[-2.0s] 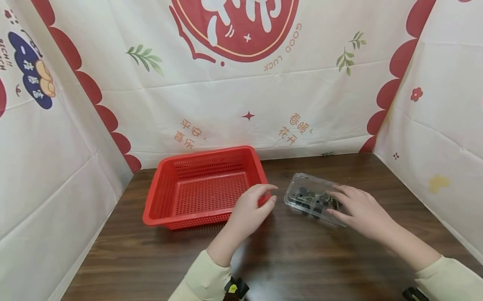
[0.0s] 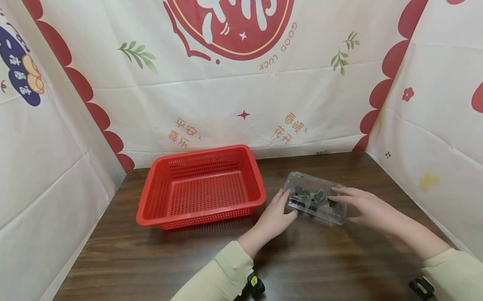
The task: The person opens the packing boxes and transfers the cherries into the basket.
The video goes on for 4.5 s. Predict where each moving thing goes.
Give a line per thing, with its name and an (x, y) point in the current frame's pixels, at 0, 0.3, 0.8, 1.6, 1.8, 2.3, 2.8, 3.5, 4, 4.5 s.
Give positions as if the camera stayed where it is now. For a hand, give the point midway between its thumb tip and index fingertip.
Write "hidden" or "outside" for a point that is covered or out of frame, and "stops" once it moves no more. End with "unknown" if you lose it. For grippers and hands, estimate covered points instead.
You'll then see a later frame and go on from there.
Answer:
clear plastic clamshell box of cherries: (315, 199) (315, 199) (313, 198) (307, 195) (305, 196) (304, 193) stops
left hand: (302, 200) (301, 198) (297, 197) (296, 200) (300, 205) (305, 209) (302, 207) (296, 203) (293, 202) (290, 200)
right hand: (348, 210) (346, 211) (341, 212) (330, 213) (328, 212) (322, 209) (319, 209) (317, 214) (325, 215) (332, 211)

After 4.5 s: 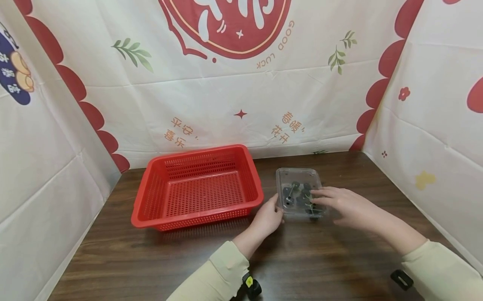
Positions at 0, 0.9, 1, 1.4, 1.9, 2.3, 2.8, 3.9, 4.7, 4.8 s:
clear plastic clamshell box of cherries: (300, 193) (301, 193) (302, 193) (304, 193) (305, 193) (305, 191) (304, 190) (304, 186) stops
left hand: (288, 200) (286, 199) (286, 199) (285, 199) (286, 203) (291, 209) stops
right hand: (330, 211) (326, 210) (325, 211) (319, 213) (312, 215) (307, 214) (303, 211) (296, 203) stops

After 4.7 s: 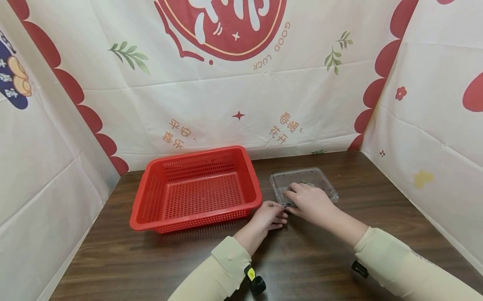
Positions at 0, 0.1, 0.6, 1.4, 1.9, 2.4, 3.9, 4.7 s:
left hand: (292, 208) (292, 208) (291, 207) (289, 204) (289, 195) (291, 196) (289, 200) (285, 202)
right hand: (293, 201) (293, 202) (293, 205) (293, 204) (292, 199) (293, 198) (307, 196) (326, 196)

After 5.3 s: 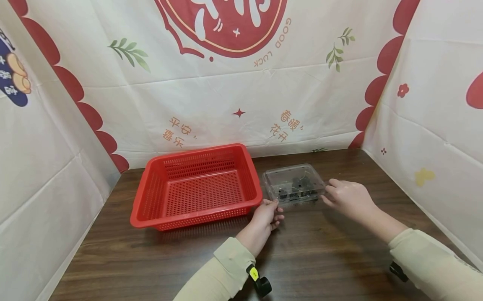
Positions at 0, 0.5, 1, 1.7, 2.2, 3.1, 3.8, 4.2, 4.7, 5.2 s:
left hand: (285, 202) (285, 203) (285, 203) (288, 202) (296, 204) (304, 208) (303, 210) (302, 209) (301, 204) (298, 199)
right hand: (335, 195) (335, 194) (336, 194) (334, 202) (326, 205) (313, 207) (305, 210) (305, 210) (306, 202) (304, 201)

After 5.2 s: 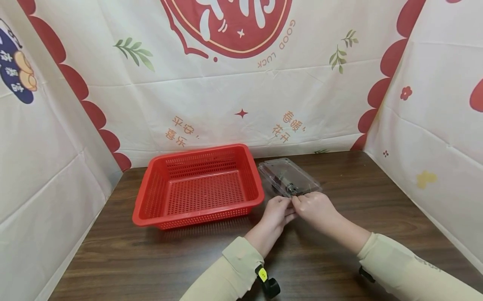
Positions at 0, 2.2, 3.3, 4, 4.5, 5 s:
left hand: (300, 200) (300, 200) (307, 204) (305, 208) (308, 210) (297, 206)
right hand: (306, 202) (305, 202) (309, 202) (312, 198) (316, 196) (324, 192)

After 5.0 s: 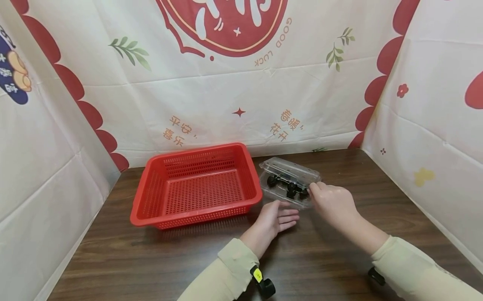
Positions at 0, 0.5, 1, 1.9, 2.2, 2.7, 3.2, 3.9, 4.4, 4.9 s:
left hand: (295, 204) (282, 203) stops
right hand: (322, 191) (331, 187) (338, 184) (333, 171) (332, 167) (328, 167) (324, 166) (325, 165) (322, 167) (323, 171)

